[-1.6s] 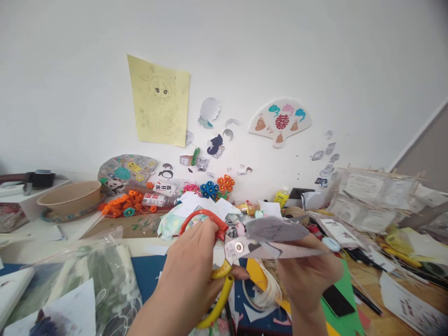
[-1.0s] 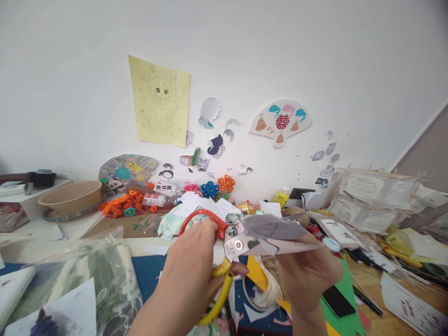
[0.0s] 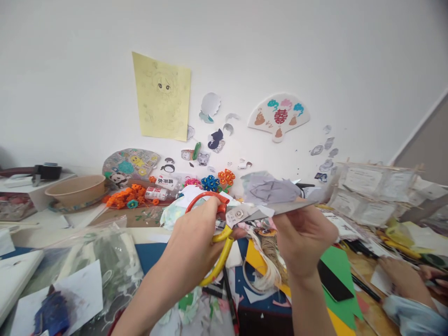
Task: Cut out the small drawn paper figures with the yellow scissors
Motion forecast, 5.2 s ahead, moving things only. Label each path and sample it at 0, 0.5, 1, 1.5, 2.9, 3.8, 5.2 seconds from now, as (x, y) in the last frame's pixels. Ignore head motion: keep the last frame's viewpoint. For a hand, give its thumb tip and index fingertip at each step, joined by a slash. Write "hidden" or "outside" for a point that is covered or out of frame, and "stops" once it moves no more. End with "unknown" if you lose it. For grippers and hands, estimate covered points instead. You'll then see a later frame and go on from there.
scissors with yellow and red handles: (237, 216) (240, 216) (240, 216) (237, 214) (223, 209) (226, 210) (232, 215)
small white paper with drawn figure: (270, 190) (273, 191) (274, 191) (272, 190) (261, 192) (265, 185) (271, 185)
left hand: (231, 224)/(219, 223) (234, 225)/(221, 224) (233, 224)/(220, 224) (225, 229)/(217, 219) (217, 225)/(208, 213) (231, 222)/(214, 224) (230, 219)/(215, 220)
right hand: (269, 204)/(269, 196) (273, 207)/(272, 210) (274, 207)/(272, 207) (276, 206)/(278, 204) (272, 201)/(276, 200) (258, 202)/(257, 198) (267, 201)/(264, 201)

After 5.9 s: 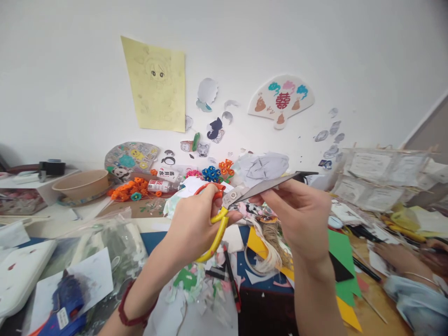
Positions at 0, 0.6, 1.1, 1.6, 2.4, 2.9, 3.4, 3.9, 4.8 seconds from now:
scissors with yellow and red handles: (232, 197) (232, 198) (232, 199) (234, 201) (237, 203) stops
small white paper with drawn figure: (263, 169) (266, 170) (266, 170) (268, 175) (269, 178) (268, 180) (264, 180) stops
left hand: (231, 209)/(214, 207) (234, 208)/(214, 209) (232, 208)/(213, 209) (230, 211)/(215, 208) (232, 216)/(216, 209) (228, 218)/(214, 213) (227, 218)/(217, 204) (231, 217)/(219, 205) (233, 218)/(215, 212)
right hand: (260, 188)/(256, 188) (260, 188)/(257, 185) (261, 190)/(259, 188) (266, 195)/(263, 196) (273, 198)/(270, 204) (272, 199)/(269, 206) (271, 200)/(270, 210) stops

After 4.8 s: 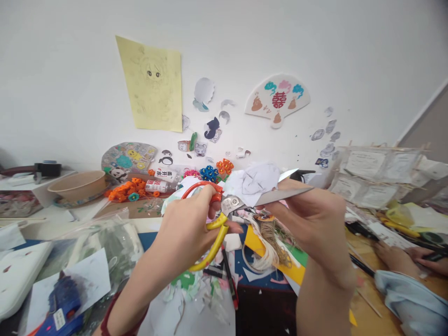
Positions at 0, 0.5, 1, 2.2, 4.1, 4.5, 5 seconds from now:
scissors with yellow and red handles: (233, 203) (232, 204) (232, 202) (229, 201) hidden (188, 178) (177, 174)
small white paper with drawn figure: (255, 180) (256, 181) (252, 180) (249, 176) (247, 178) (219, 202) (215, 201)
left hand: (228, 216)/(210, 210) (219, 221)/(212, 212) (225, 217)/(214, 206) (221, 217)/(213, 203) unknown
right hand: (263, 199)/(260, 205) (262, 199)/(261, 207) (258, 199)/(256, 207) (260, 193)/(251, 198) (259, 188)/(259, 201) (230, 208)/(228, 216) (226, 210)/(224, 211)

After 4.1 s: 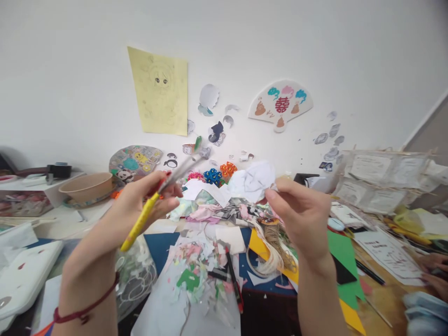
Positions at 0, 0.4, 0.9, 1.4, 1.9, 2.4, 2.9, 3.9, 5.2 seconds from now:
scissors with yellow and red handles: hidden (198, 180) (188, 177) (184, 181) (203, 184) (216, 188) (225, 202) (228, 203) (231, 200)
small white paper with drawn figure: (254, 181) (227, 204) (223, 203) (222, 204) (225, 209) (227, 212) (268, 166) (286, 167) (257, 178)
right hand: (266, 191)/(266, 204) (237, 211)/(236, 218) (234, 212)/(232, 213) (232, 213)/(232, 212) (231, 211)/(234, 211) (232, 214)/(234, 213) (277, 177)/(281, 177) (293, 180)/(299, 181) (265, 189)/(270, 192)

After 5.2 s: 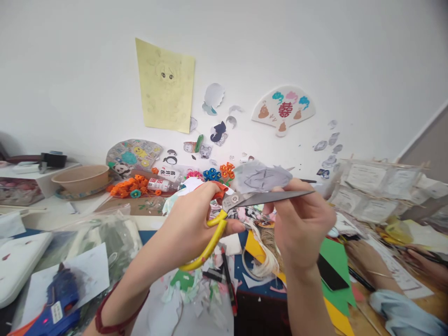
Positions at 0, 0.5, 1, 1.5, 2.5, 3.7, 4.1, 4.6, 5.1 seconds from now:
scissors with yellow and red handles: (234, 199) (235, 199) (234, 198) (229, 199) (204, 174) (220, 196) (219, 197) (212, 179) (198, 176)
small white paper with drawn figure: (263, 178) (264, 180) (261, 177) (268, 172) (237, 181) (229, 175) (229, 173) (239, 184) (256, 178)
left hand: (236, 218)/(220, 207) (237, 218)/(220, 210) (234, 216)/(218, 203) (232, 219)/(214, 204) (237, 198)/(214, 196) (224, 204)/(213, 199) (227, 203)/(212, 205) (235, 202)/(216, 202) (211, 195)/(200, 182)
right hand: (271, 189)/(276, 193) (273, 190)/(277, 192) (270, 189)/(276, 194) (275, 184)/(279, 190) (249, 191)/(253, 205) (242, 194)/(248, 206) (238, 196)/(238, 200) (244, 195)/(242, 199) (260, 190)/(264, 197)

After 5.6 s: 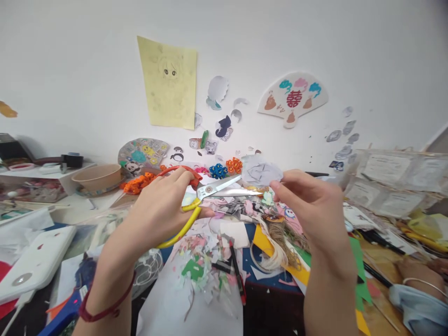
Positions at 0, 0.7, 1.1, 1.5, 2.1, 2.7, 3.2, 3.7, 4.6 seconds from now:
scissors with yellow and red handles: (208, 190) (214, 194) (215, 195) (218, 192) (220, 194) (225, 196) (230, 196) (233, 203) (236, 207)
small white paper with drawn figure: (260, 173) (254, 183) (254, 183) (255, 178) (254, 184) (250, 184) (253, 183) (253, 187) (258, 187)
left hand: (207, 204)/(194, 191) (217, 205)/(201, 194) (220, 207)/(203, 194) (221, 205)/(205, 190) (223, 207)/(208, 192) (230, 208)/(213, 195) (237, 210)/(218, 195) (242, 215)/(218, 201) (241, 217)/(225, 203)
right hand: (272, 184)/(277, 190) (266, 192)/(278, 209) (267, 192)/(279, 210) (271, 189)/(280, 211) (267, 194)/(278, 214) (266, 190)/(268, 204) (271, 185)/(270, 199) (272, 186)/(270, 198) (279, 188)/(274, 195)

